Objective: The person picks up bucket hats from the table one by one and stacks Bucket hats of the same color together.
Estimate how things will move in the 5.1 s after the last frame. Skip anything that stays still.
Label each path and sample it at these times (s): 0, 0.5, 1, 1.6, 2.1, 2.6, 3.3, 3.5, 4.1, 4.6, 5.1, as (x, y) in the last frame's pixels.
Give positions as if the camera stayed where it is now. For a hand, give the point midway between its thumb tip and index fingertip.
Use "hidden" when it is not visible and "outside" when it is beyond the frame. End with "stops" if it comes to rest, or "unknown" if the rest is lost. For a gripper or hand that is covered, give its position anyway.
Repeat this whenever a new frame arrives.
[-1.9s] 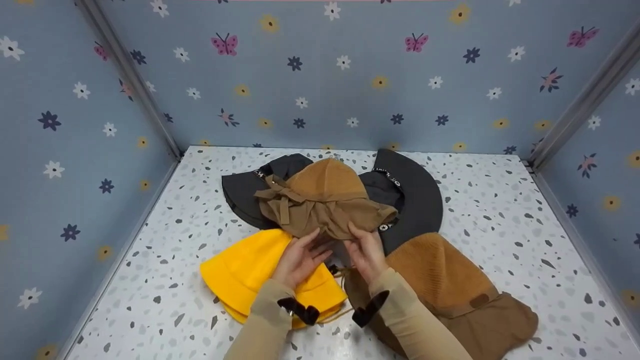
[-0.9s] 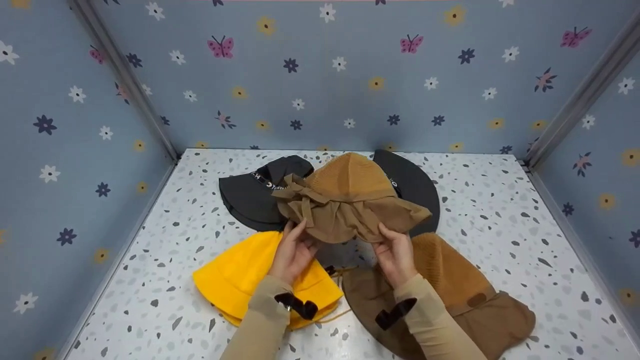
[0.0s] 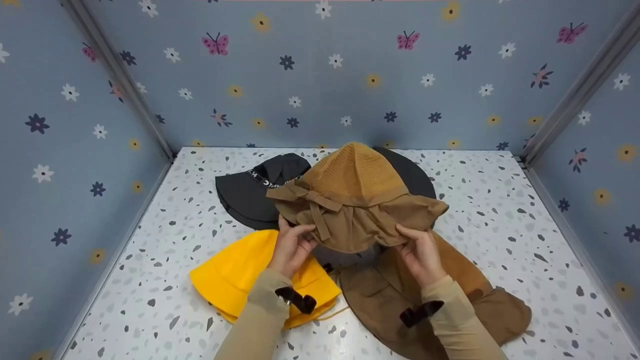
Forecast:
brown bucket hat with bow: (356, 198) (373, 205) (390, 217) (435, 257) (458, 281) (451, 293) (448, 292) (448, 291) (446, 292) (449, 294) (456, 295)
left hand: (290, 211) (301, 210) (299, 201) (349, 235) (368, 253) (368, 264) (368, 268) (367, 270) (366, 270) (369, 261) (379, 239)
right hand: (394, 212) (422, 206) (443, 220) (497, 250) (514, 274) (508, 289) (509, 295) (509, 295) (504, 295) stops

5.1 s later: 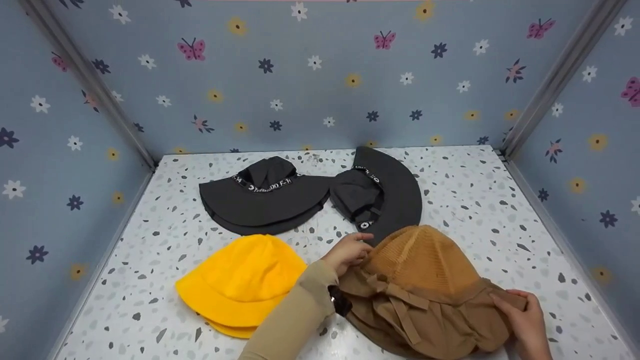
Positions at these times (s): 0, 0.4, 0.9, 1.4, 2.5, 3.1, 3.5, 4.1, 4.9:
brown bucket hat with bow: (430, 291) (430, 289) (443, 285) stops
black bucket hat with lettered band: (386, 195) (386, 195) (384, 192) (382, 191) (388, 198) (389, 200) (385, 204) (378, 206) (360, 210)
left hand: (366, 238) (373, 234) (367, 231) (357, 223) (341, 205) (334, 203) (337, 201) (334, 204) (303, 203)
right hand: (488, 285) (489, 285) (495, 281) (490, 248) (397, 202) (394, 207) (390, 210) (379, 219) (400, 210)

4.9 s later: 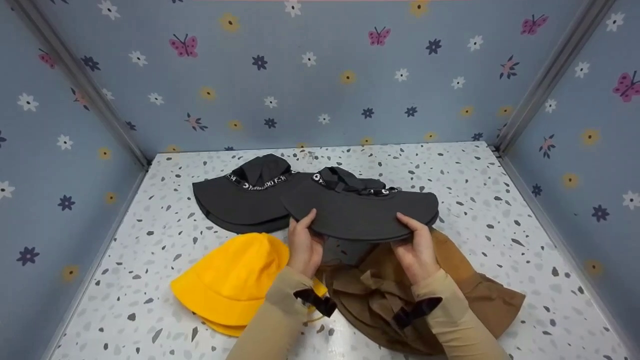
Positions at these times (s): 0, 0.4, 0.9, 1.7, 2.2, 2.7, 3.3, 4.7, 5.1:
black bucket hat with lettered band: (356, 207) (349, 210) (346, 205) (288, 188) (277, 189) (253, 187) (258, 192) (265, 187) (294, 188)
black bucket hat with lettered band: (254, 194) (254, 194) (254, 194) (254, 194) (254, 194) (254, 194) (254, 194) (247, 210) (285, 209)
left hand: (298, 201) (277, 207) (291, 212) (248, 198) (225, 199) (207, 201) (210, 215) (220, 211) (242, 203)
right hand: (396, 207) (408, 203) (398, 199) (336, 187) (318, 189) (307, 195) (302, 200) (319, 203) (335, 195)

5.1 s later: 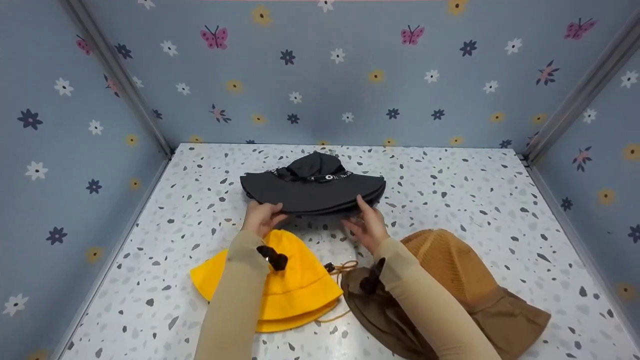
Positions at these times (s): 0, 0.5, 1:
black bucket hat with lettered band: (314, 186) (331, 189) hidden
black bucket hat with lettered band: (318, 212) (332, 220) hidden
left hand: (261, 198) (281, 202) unknown
right hand: (355, 196) (375, 200) unknown

